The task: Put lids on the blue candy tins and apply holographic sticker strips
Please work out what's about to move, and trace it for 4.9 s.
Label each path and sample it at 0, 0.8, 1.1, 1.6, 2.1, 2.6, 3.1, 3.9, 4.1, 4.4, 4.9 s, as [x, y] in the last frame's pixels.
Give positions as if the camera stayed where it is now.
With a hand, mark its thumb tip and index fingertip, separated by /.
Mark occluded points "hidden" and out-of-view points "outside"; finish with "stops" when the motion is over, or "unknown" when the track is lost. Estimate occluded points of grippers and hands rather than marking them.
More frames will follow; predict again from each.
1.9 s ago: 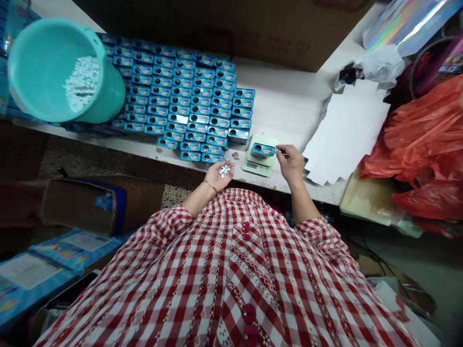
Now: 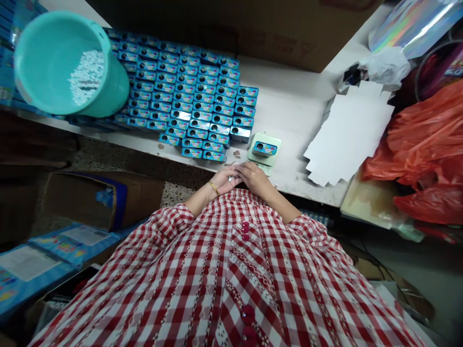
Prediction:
handful of white candies: [231, 178] [245, 158] [238, 160] [226, 185] stops
left hand: [238, 175]/[245, 161] [252, 155]/[256, 144] [244, 160]/[249, 149] [234, 182]/[242, 170] [235, 179]/[241, 173] [235, 183]/[242, 170] [236, 183]/[242, 175] [233, 183]/[241, 171] stops
right hand: [238, 174]/[234, 172] [262, 150]/[257, 147] [265, 155]/[259, 153] [237, 183]/[233, 183] [259, 156]/[253, 155] [233, 182]/[232, 183] [235, 184]/[235, 184] [231, 183]/[229, 182] stops

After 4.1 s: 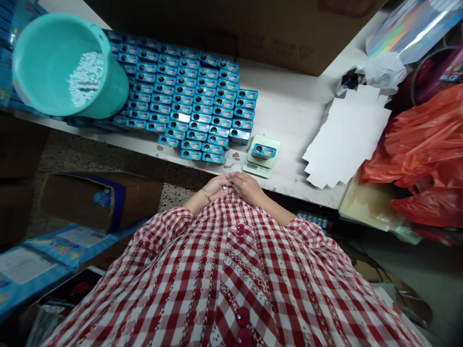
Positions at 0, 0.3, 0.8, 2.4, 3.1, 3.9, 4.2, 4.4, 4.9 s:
pale green digital scale: [261, 159] [261, 159] [261, 159] [271, 160] [417, 195] outside [455, 194] [402, 252] [274, 243]
left hand: [232, 186]/[240, 173] [232, 186]/[241, 171] [233, 185]/[241, 172] [252, 164]/[246, 167] [255, 168]/[252, 168] [237, 164]/[233, 159] unknown
right hand: [231, 184]/[229, 183] [232, 184]/[230, 183] [232, 184]/[229, 184] [273, 166]/[276, 163] [397, 213]/[404, 211] outside [428, 215]/[438, 212] [375, 261]/[382, 260] [262, 247]/[265, 246]

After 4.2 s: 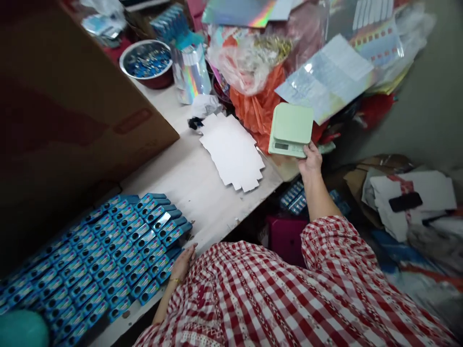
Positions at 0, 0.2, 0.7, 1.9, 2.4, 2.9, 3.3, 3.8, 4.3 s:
pale green digital scale: [291, 130] [321, 177] [286, 251] hidden [299, 198] stops
handful of white candies: hidden hidden hidden hidden hidden hidden [177, 273] outside hidden
right hand: [303, 145]/[304, 137] [327, 193]/[330, 186] [288, 263]/[291, 258] unknown

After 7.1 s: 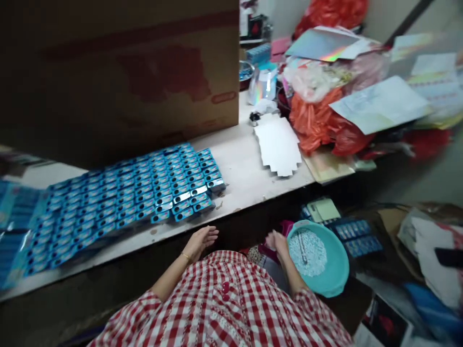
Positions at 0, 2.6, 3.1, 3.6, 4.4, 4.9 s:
steel bowl of blue lids: hidden [273, 186] [269, 195] [265, 205] [263, 194] [197, 162]
left hand: [211, 224]/[215, 226] [251, 197]/[249, 199] [248, 198]/[246, 200] [250, 198]/[250, 201] [199, 211]/[204, 212] [163, 191]/[166, 188]

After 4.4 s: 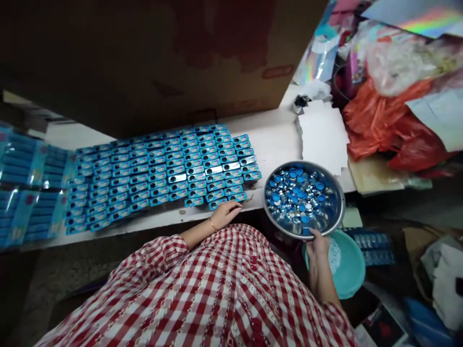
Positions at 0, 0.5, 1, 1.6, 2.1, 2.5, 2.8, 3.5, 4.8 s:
steel bowl of blue lids: [304, 200] [244, 155] [154, 170] [141, 166] stops
handful of blue lids: hidden hidden hidden [154, 175] [179, 187] [226, 175] [228, 174] [221, 173] [221, 177]
left hand: [241, 209]/[243, 210] [209, 184]/[207, 178] [134, 196]/[127, 190] [103, 207]/[101, 205] unknown
right hand: [308, 227]/[314, 228] [268, 175]/[272, 174] [184, 172]/[189, 171] [157, 182]/[149, 175] [182, 186]/[178, 184] [225, 169]/[219, 170] [233, 164]/[225, 166] [230, 143]/[235, 137] [220, 174]/[214, 174]

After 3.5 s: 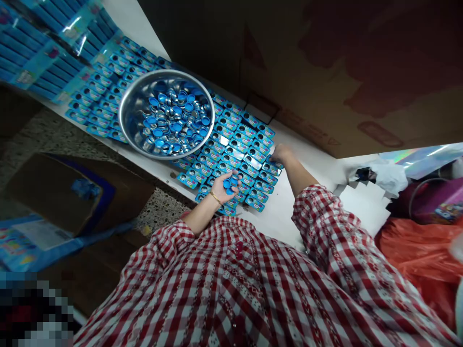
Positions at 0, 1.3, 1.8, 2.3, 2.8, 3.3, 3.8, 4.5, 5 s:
handful of blue lids: [231, 184] [227, 188] [243, 190] [244, 188] [235, 188] [230, 189] [208, 201] [196, 194] [212, 187]
left hand: [233, 173]/[235, 173] [228, 175]/[230, 176] [247, 181]/[251, 179] [245, 179]/[252, 176] [236, 179]/[241, 176] [231, 180]/[238, 175] [211, 190]/[216, 187] [200, 185]/[203, 185] [216, 178]/[217, 179]
right hand: [263, 156]/[272, 153] [228, 186]/[224, 179] [252, 184]/[249, 181] [257, 184]/[257, 176] [268, 167]/[268, 161] [265, 167]/[268, 155] [267, 168]/[269, 158] [267, 169]/[273, 160] [243, 169]/[245, 166]

